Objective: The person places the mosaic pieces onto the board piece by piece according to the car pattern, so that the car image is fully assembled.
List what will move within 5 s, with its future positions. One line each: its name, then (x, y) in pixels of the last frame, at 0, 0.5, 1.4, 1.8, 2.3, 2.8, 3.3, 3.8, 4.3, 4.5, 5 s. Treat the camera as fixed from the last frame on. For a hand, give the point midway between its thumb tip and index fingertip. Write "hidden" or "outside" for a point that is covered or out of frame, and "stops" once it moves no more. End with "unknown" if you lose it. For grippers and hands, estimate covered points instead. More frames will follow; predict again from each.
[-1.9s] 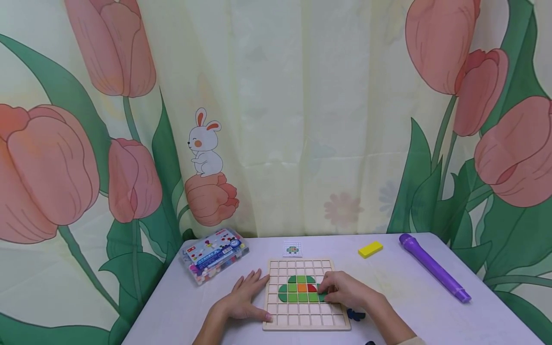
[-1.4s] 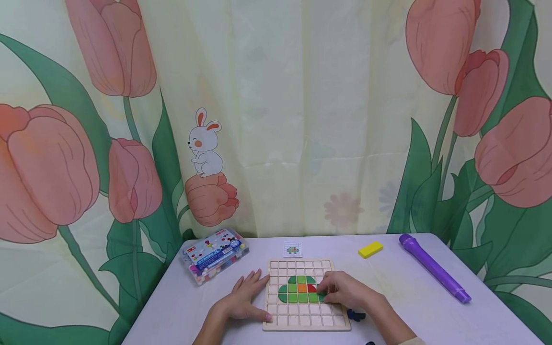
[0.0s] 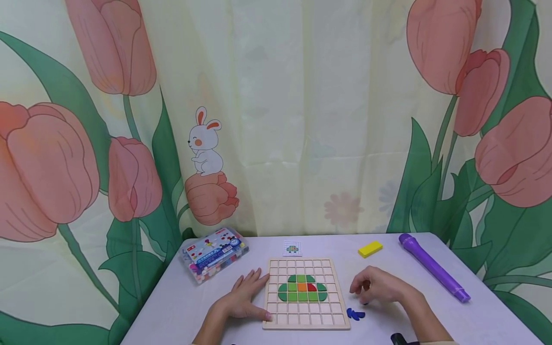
blue semicircle mosaic piece: (361, 314) (361, 314) (355, 302) (355, 301) (354, 299) (345, 284) (330, 278) (315, 279) (305, 282) (301, 284) (295, 288)
right hand: (360, 300) (364, 307) (359, 305) (358, 303) (357, 302) (347, 288) (331, 280) (317, 280) (306, 282) (302, 285) (295, 290)

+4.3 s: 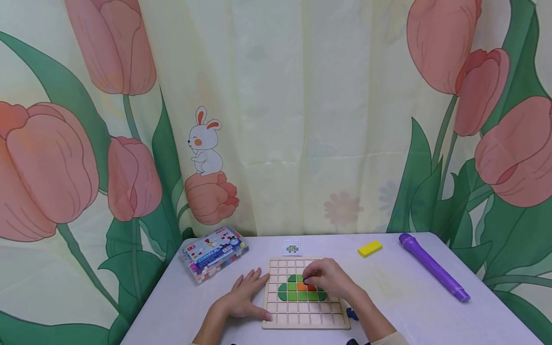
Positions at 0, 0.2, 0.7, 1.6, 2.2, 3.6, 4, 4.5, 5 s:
blue semicircle mosaic piece: (305, 282) (301, 283) (295, 288) (293, 307) stops
right hand: (306, 282) (302, 285) (295, 290) (292, 309) (292, 310) (303, 286) (321, 279) (341, 274) (353, 279)

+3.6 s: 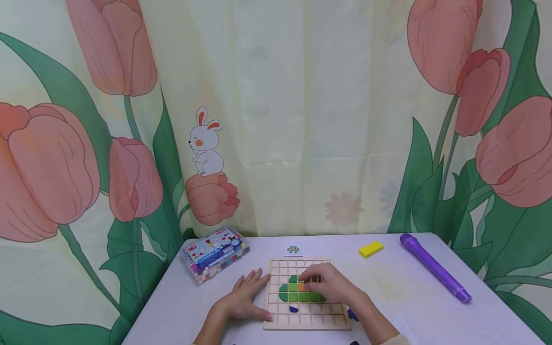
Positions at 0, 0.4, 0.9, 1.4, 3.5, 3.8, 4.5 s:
blue semicircle mosaic piece: (366, 301) (366, 301) (366, 301) (366, 301) (359, 297) (360, 295) (346, 279)
right hand: (304, 286) (322, 280) (342, 275) (354, 280) (362, 302) (363, 299) (348, 283)

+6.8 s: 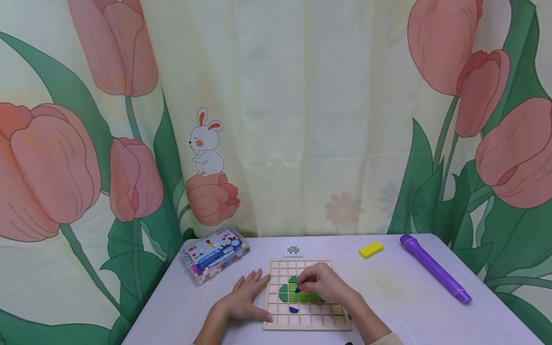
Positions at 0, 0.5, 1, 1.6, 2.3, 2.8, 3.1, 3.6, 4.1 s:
blue semicircle mosaic piece: (298, 289) (297, 300) (296, 305) stops
right hand: (300, 288) (296, 299) (295, 304) (294, 307) (294, 310) (296, 305) (303, 295) (317, 285) (336, 282)

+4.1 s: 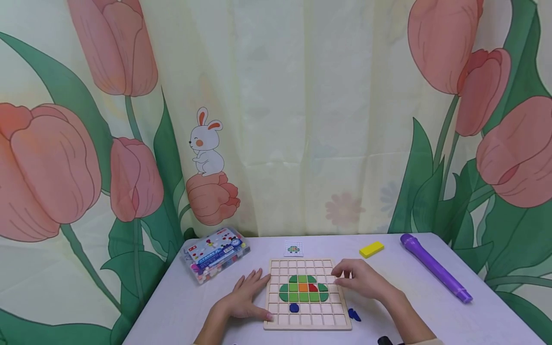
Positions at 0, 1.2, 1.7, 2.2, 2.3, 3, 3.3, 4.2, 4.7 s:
blue semicircle mosaic piece: (356, 316) (356, 316) (355, 311) (354, 307) (354, 307) (347, 296) (342, 288) (317, 298) (312, 306)
right hand: (336, 282) (358, 313) (359, 313) (359, 309) (358, 309) (351, 298) (343, 291) (318, 299) (314, 306)

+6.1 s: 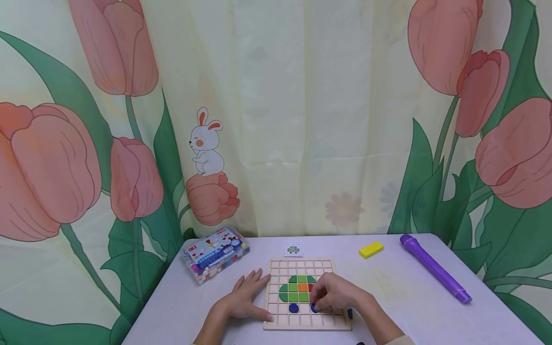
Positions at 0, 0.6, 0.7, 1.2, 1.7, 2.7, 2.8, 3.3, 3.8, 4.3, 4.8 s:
blue semicircle mosaic piece: (350, 313) (350, 313) (350, 313) (350, 313) (350, 313) (350, 313) (350, 313) (349, 306) (350, 305) (351, 304) (343, 291)
right hand: (316, 308) (315, 311) (315, 309) (325, 293) (336, 291) (353, 312) (353, 313) (353, 309) (353, 308) (355, 307) (346, 294)

